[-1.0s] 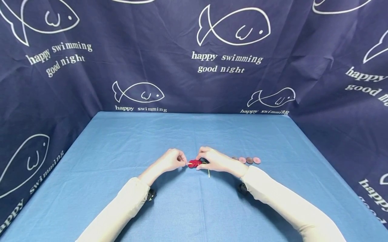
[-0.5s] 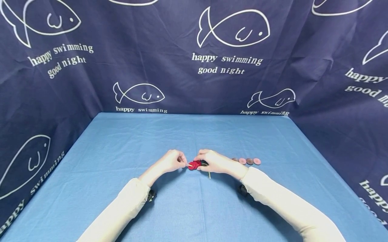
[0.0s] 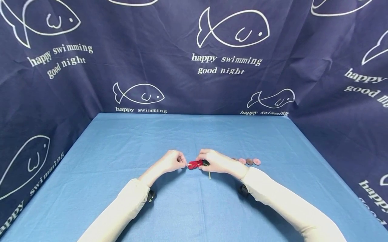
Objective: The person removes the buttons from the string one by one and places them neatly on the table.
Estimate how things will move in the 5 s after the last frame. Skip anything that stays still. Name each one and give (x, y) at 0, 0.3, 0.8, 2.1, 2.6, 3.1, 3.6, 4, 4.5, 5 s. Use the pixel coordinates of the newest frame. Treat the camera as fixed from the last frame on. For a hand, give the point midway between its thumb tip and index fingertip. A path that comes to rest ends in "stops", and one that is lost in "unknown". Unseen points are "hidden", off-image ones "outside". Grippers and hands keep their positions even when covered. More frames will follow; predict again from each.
red button: (199, 163) (201, 163) (203, 162) (207, 162) (208, 162) (210, 161) (211, 161) (213, 161) (214, 161) (216, 161)
right hand: (201, 166) (202, 165) (204, 165) (209, 165) (210, 165) (212, 165) (213, 164) (214, 164) (216, 164) (218, 165)

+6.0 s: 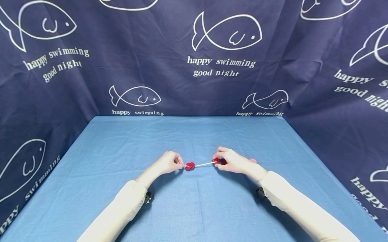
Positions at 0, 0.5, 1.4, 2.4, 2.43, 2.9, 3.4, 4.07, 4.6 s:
red button: (216, 161) (217, 161) (220, 161) (222, 160) (222, 160) (223, 159) (224, 159) stops
right hand: (218, 164) (219, 163) (222, 163) (223, 162) (223, 162) (225, 161) (226, 161) (228, 160) (229, 160)

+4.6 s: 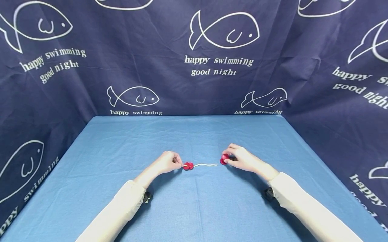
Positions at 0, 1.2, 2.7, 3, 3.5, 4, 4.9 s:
red button: (225, 157) (229, 156) (235, 156) (236, 156) (238, 156) (241, 156) (245, 156)
right hand: (228, 159) (232, 157) (237, 157) (239, 157) (241, 157) (244, 156) (248, 155)

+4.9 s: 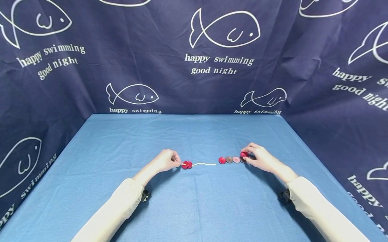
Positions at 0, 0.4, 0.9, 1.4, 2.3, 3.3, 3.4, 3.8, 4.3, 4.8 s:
red button: (244, 155) (246, 156) (248, 156) (251, 157) (256, 158) stops
right hand: (247, 155) (249, 156) (251, 156) (255, 157) (260, 159) stops

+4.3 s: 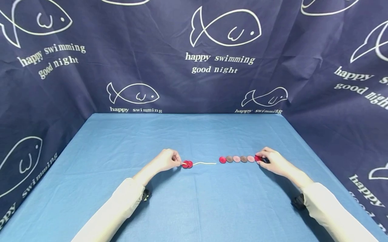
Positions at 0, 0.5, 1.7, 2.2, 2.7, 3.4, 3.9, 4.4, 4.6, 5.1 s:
right hand: (262, 159) (262, 159) (255, 156) (250, 156) (246, 156) (241, 156) (235, 156) (230, 156) (229, 157) (224, 157)

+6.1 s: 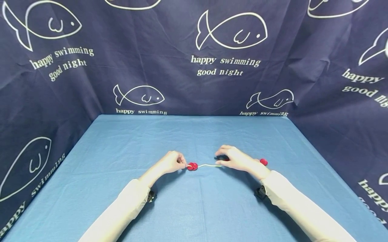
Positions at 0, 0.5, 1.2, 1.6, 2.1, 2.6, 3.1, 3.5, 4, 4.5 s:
red button: (195, 167) (195, 167) (195, 167) (195, 167) (195, 167) (194, 166) (194, 166) (194, 166) (189, 165) (185, 165)
red button: (190, 167) (190, 167) (190, 167) (190, 167) (190, 167) (190, 167) (190, 167) (190, 167) (185, 166) (182, 167)
white string: (204, 165) (204, 165) (201, 166) (199, 166) (189, 166) (189, 166) (202, 166) (202, 166) (185, 165) (181, 165)
left hand: (189, 167) (189, 167) (189, 167) (189, 167) (189, 168) (189, 168) (189, 168) (189, 168) (184, 165) (180, 165)
right hand: (219, 160) (213, 162) (206, 162) (203, 163) (199, 164) (197, 167) (196, 169) (196, 170) (191, 168) (188, 169)

